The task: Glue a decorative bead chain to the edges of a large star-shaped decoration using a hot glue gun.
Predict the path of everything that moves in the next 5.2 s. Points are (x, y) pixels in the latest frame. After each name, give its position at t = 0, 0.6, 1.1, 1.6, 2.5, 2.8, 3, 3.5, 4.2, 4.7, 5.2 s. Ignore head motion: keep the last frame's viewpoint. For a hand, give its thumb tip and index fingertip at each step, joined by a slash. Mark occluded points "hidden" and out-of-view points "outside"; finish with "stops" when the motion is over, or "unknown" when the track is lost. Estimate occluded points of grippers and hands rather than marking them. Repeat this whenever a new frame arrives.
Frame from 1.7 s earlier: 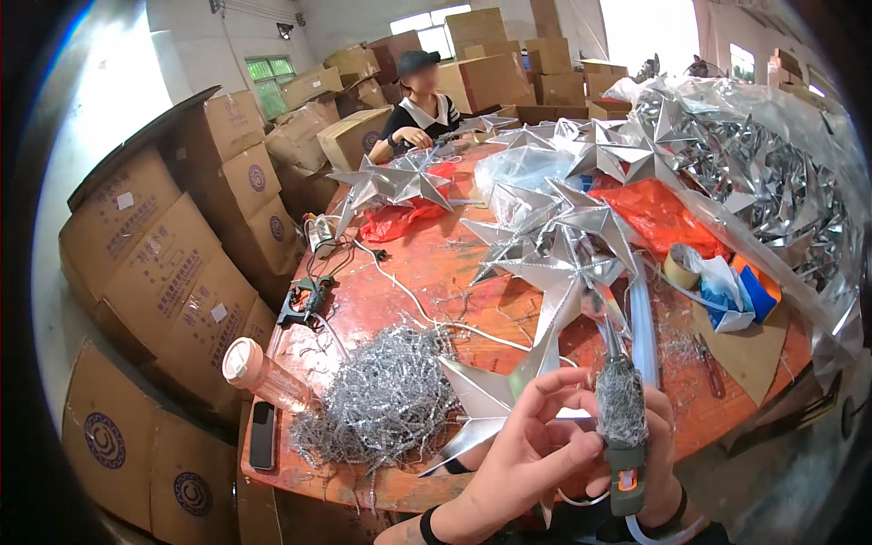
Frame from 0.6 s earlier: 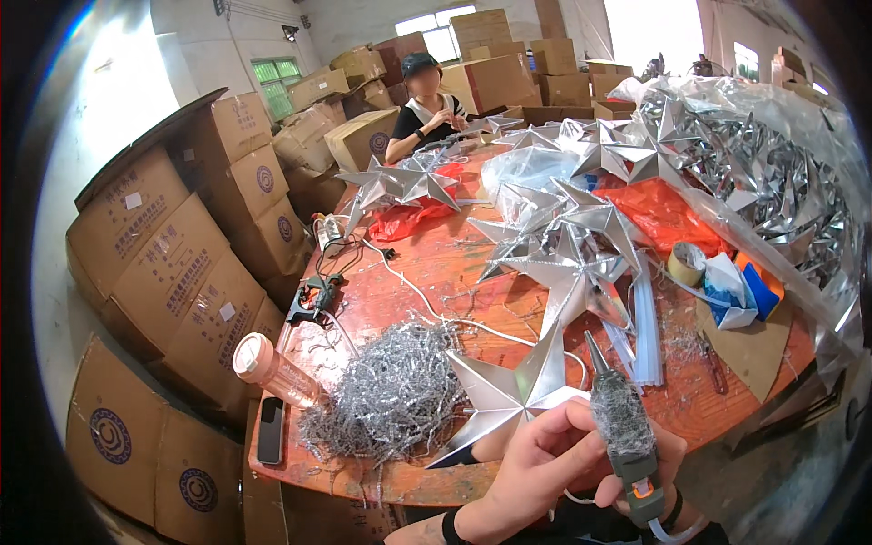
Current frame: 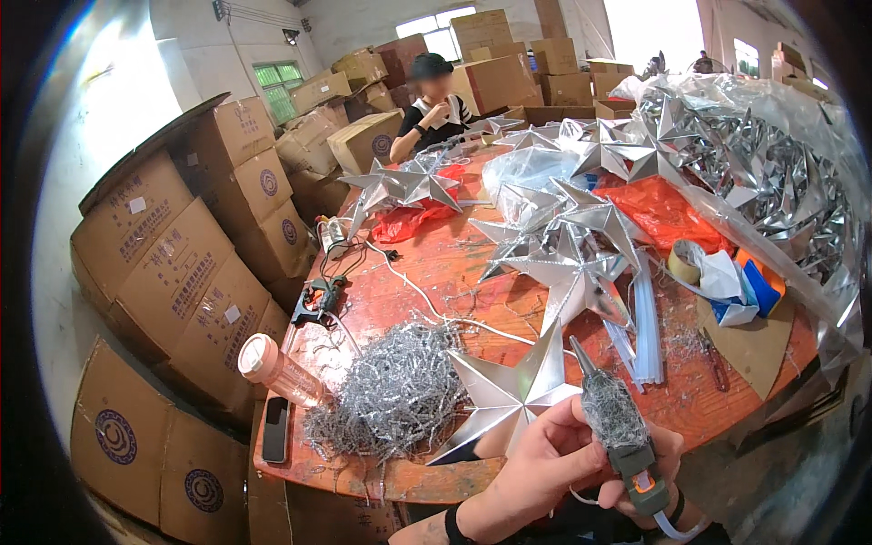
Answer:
dark green hot glue gun with orange trigger: (623, 436) (631, 432) (691, 356) (664, 378) (620, 395) (620, 394) (630, 390) (619, 408) (611, 410) (616, 388) (637, 389)
left hand: (597, 450)/(613, 405) (605, 436)/(608, 431) (593, 439)/(596, 446) (597, 410)/(600, 397) (594, 401)/(560, 395) (574, 385)/(566, 381) (574, 387)/(571, 382) (566, 404)/(564, 367) (560, 389)/(557, 377) (516, 356)/(517, 351) (543, 412)/(519, 390)
right hand: (590, 483)/(600, 423) (592, 491)/(611, 423) (729, 387)/(653, 374) (701, 411)/(618, 394) (630, 454)/(624, 392) (625, 463)/(619, 401) (648, 445)/(625, 389) (619, 478)/(613, 411) (612, 483)/(586, 412) (637, 440)/(610, 385) (691, 424)/(583, 415)

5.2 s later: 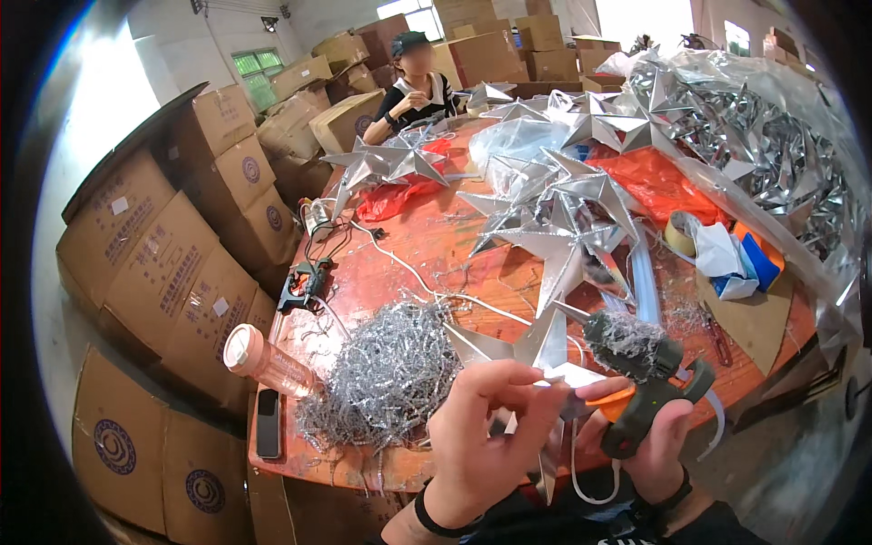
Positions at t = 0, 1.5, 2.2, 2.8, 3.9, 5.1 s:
dark green hot glue gun with orange trigger: (646, 365) (724, 354) (713, 357) (715, 359) (683, 356) (681, 360)
small scrap of dried glue: hidden (508, 378) (504, 396) (548, 400) (510, 404) hidden
left hand: (549, 393)/(522, 371) (492, 375)/(478, 371) (507, 392)/(516, 380) (537, 410)/(530, 393) (497, 403)/(488, 392) (430, 391)/(445, 394)
right hand: (706, 401)/(588, 394) (750, 425)/(657, 360) (738, 432)/(649, 362) (736, 436)/(653, 356) (706, 401)/(686, 339) (715, 413)/(661, 359)

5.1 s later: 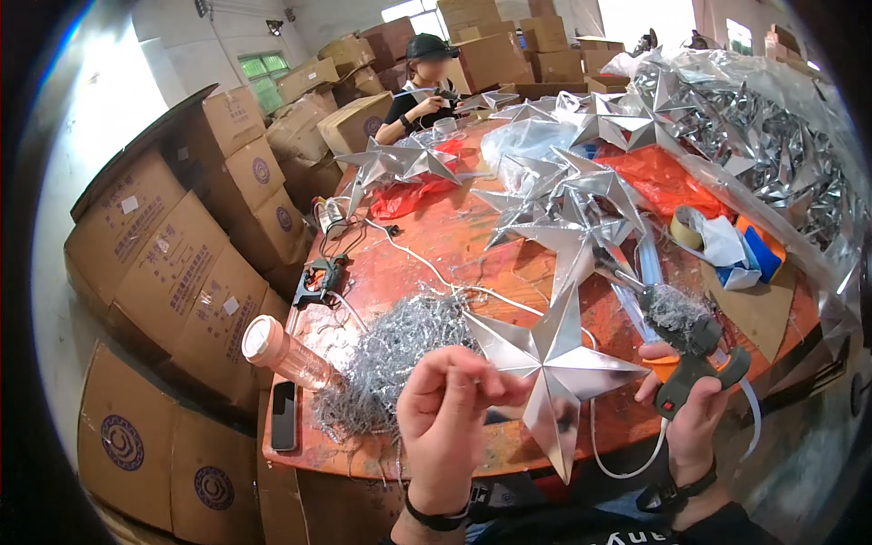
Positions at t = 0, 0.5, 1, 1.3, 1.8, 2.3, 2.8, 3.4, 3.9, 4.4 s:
dark green hot glue gun with orange trigger: (688, 338) (679, 338) (651, 375) (655, 387) (654, 385) (653, 392) (666, 376) (667, 402) (661, 413) (654, 406)
left hand: (459, 364)/(472, 369) (329, 504)/(346, 518) (438, 531)/(434, 522) (585, 450)/(555, 410) (644, 404)/(596, 398) (634, 393)/(613, 396) (620, 381)/(604, 366) (656, 415)/(624, 372) (616, 406)/(612, 383) (600, 377)/(598, 367)
right hand: (723, 385)/(670, 340) (712, 384)/(668, 324) (682, 442)/(635, 361) (706, 445)/(604, 400) (681, 465)/(620, 378) (671, 480)/(623, 377) (710, 448)/(622, 367) (672, 496)/(634, 388) (667, 501)/(625, 404) (665, 487)/(621, 409)

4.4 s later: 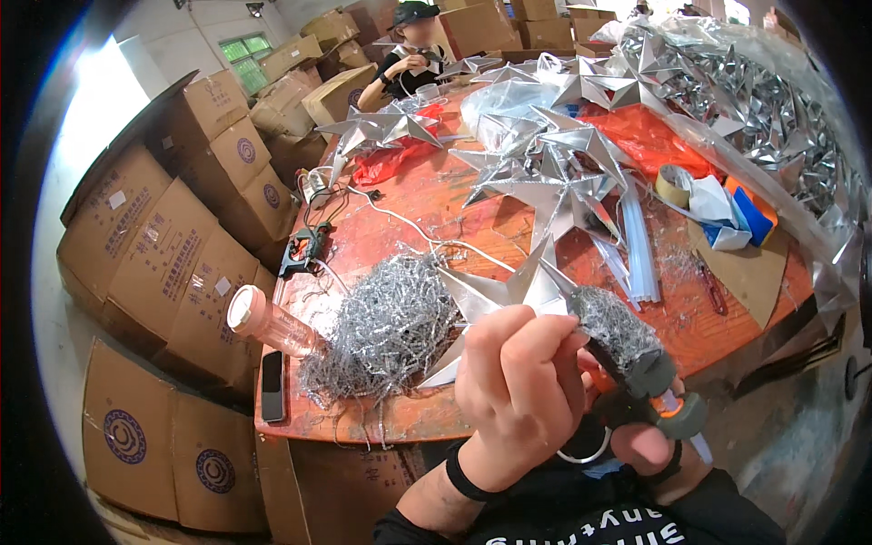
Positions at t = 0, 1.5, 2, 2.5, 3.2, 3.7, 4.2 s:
dark green hot glue gun with orange trigger: (632, 361) (594, 347) (597, 354) (590, 360) (570, 381) (570, 388) (567, 394)
left hand: (568, 326)/(561, 312) (534, 351)/(523, 332) (546, 357)/(564, 331) (551, 374)/(549, 333) (531, 360)/(520, 353) (531, 407)/(548, 372) (448, 309)/(439, 304)
right hand: (645, 450)/(598, 364) (617, 423)/(601, 342) (636, 436)/(590, 350) (610, 441)/(589, 350) (577, 463)/(579, 375) (570, 428)/(595, 364) (587, 407)/(601, 368)

